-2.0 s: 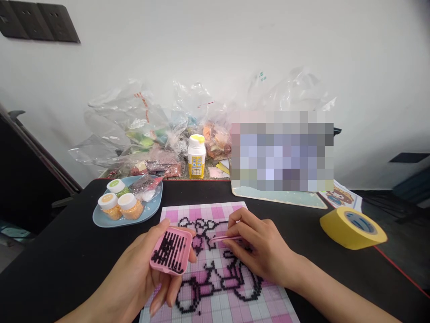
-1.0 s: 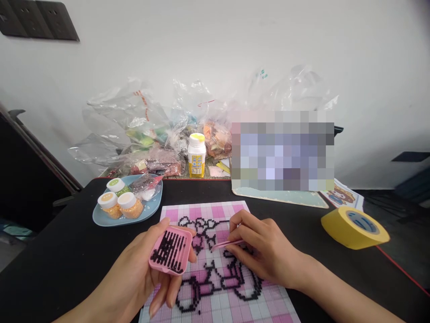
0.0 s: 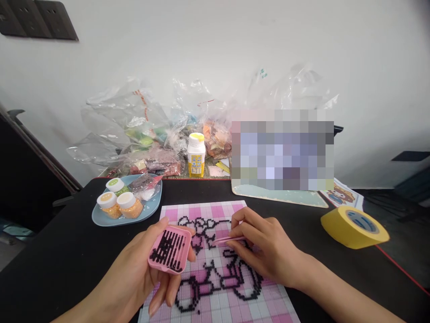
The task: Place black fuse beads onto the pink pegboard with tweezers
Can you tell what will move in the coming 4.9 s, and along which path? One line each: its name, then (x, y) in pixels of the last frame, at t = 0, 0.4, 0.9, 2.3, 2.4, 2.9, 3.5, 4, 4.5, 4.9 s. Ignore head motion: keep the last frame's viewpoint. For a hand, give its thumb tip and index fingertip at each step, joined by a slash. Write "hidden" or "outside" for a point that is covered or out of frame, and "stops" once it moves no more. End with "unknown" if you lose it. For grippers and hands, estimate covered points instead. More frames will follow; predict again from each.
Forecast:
pink tray of black beads: (170, 249) (170, 250) (170, 250) (170, 250) (170, 250) (171, 250) (189, 255) (192, 260) stops
pink tweezers: (232, 239) (230, 242) (230, 243) (232, 241) (232, 241) (232, 240) (224, 247) (223, 241) stops
left hand: (173, 218)/(195, 256) (172, 220)/(192, 260) (174, 218)/(194, 257) (172, 220)/(195, 257) (171, 220)/(196, 258) (175, 220)/(195, 256) (183, 226)/(203, 225) (185, 228)/(205, 227) (185, 229)/(206, 229) (185, 233)/(206, 232)
right hand: (231, 240)/(232, 241) (231, 241)/(232, 244) (231, 243)/(231, 245) (232, 243)/(232, 242) (231, 243)/(232, 242) (231, 242)/(231, 241) (234, 247)/(224, 245) stops

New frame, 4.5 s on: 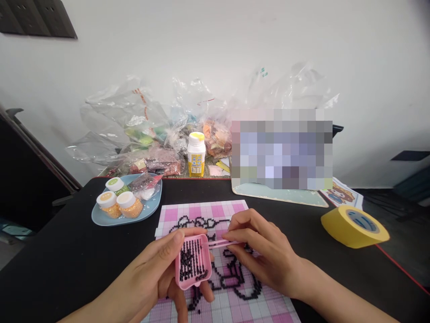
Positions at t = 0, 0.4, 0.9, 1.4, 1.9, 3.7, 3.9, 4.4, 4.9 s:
pink tray of black beads: (193, 260) (194, 261) (194, 260) (174, 241) (117, 198) hidden outside (179, 269) (184, 247)
pink tweezers: (224, 241) (225, 242) (226, 242) (230, 238) (230, 240) hidden outside (190, 232) (219, 228)
left hand: (185, 229)/(206, 229) (185, 232)/(206, 232) (188, 230)/(208, 232) (171, 214)/(193, 242) (104, 188)/(131, 183) unknown

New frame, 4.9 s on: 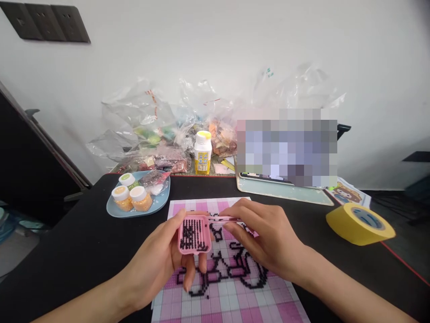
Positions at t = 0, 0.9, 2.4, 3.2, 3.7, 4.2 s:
pink tray of black beads: (194, 234) (188, 229) (179, 229) stops
pink tweezers: (226, 218) (235, 212) (236, 230) (235, 232) (243, 233) (238, 234)
left hand: (189, 209)/(214, 235) (183, 204)/(206, 234) (177, 205)/(201, 237) (178, 206)/(199, 231) (177, 204)/(202, 231) (176, 206)/(201, 235)
right hand: (228, 221)/(221, 217) (236, 214)/(237, 220) (235, 227)/(239, 233) (236, 232)/(237, 235) (241, 232)/(242, 234) (239, 234)/(238, 234)

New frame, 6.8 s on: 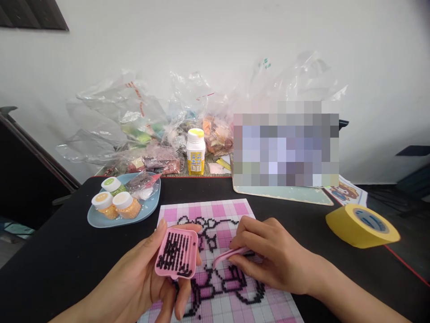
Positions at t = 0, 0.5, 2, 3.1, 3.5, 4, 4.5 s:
pink tray of black beads: (177, 253) (177, 252) (193, 274) (172, 248) (171, 249) (174, 251) (190, 266)
pink tweezers: (232, 252) (236, 245) (224, 247) (232, 246) (233, 246) (232, 244) (225, 246)
left hand: (169, 222)/(196, 268) (175, 222)/(194, 266) (183, 243)/(213, 248) (170, 217)/(190, 268) (170, 218)/(193, 267) (172, 219)/(193, 266) (188, 237)/(203, 232)
right hand: (233, 254)/(232, 252) (233, 249)/(239, 246) (231, 248)/(223, 243) (231, 247)/(234, 247) (231, 247)/(234, 245) (232, 246)/(233, 243) (235, 245)/(225, 241)

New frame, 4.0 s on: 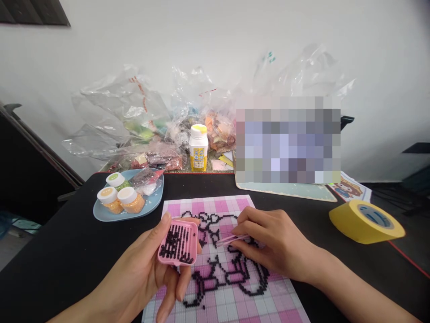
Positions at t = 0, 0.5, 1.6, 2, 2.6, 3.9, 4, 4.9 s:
pink tray of black beads: (178, 243) (194, 258) (197, 263) (198, 263) (196, 262) (174, 246) stops
pink tweezers: (235, 238) (228, 239) (225, 240) (225, 240) (229, 238) (241, 234) stops
left hand: (176, 212)/(197, 258) (192, 230)/(206, 226) (188, 233)/(214, 238) (189, 234)/(213, 237) (194, 235)/(214, 238) (172, 211)/(199, 250) (173, 211)/(198, 241) (171, 213)/(201, 258)
right hand: (235, 239)/(236, 237) (238, 238)/(229, 234) (233, 242)/(225, 237) (233, 240)/(225, 236) (238, 239)/(231, 236) (238, 235)/(241, 236) (239, 233)/(243, 235) (236, 237)/(238, 236)

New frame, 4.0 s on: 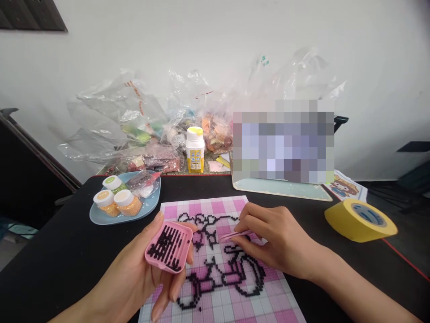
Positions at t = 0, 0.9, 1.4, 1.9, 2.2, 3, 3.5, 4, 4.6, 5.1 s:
pink tray of black beads: (169, 247) (170, 246) (171, 247) (170, 248) (171, 248) (170, 249) (170, 248) (171, 248) (175, 251) (191, 262)
pink tweezers: (237, 234) (235, 237) (235, 236) (235, 236) (228, 240) (236, 235) (236, 237) (235, 238) (233, 235) (225, 241)
left hand: (169, 214)/(194, 243) (167, 215)/(197, 260) (168, 215)/(198, 257) (168, 215)/(196, 258) (170, 213)/(197, 255) (168, 216)/(196, 258) (170, 215)/(197, 251) (169, 215)/(195, 250) (174, 219)/(199, 250) (188, 231)/(207, 233)
right hand: (235, 234)/(238, 236) (232, 238)/(234, 237) (231, 237)/(234, 237) (231, 237)/(234, 237) (228, 242)/(231, 240) (232, 237)/(235, 236) (231, 239)/(234, 237) (231, 239)/(234, 238) (233, 238)/(232, 235) (233, 241)/(224, 238)

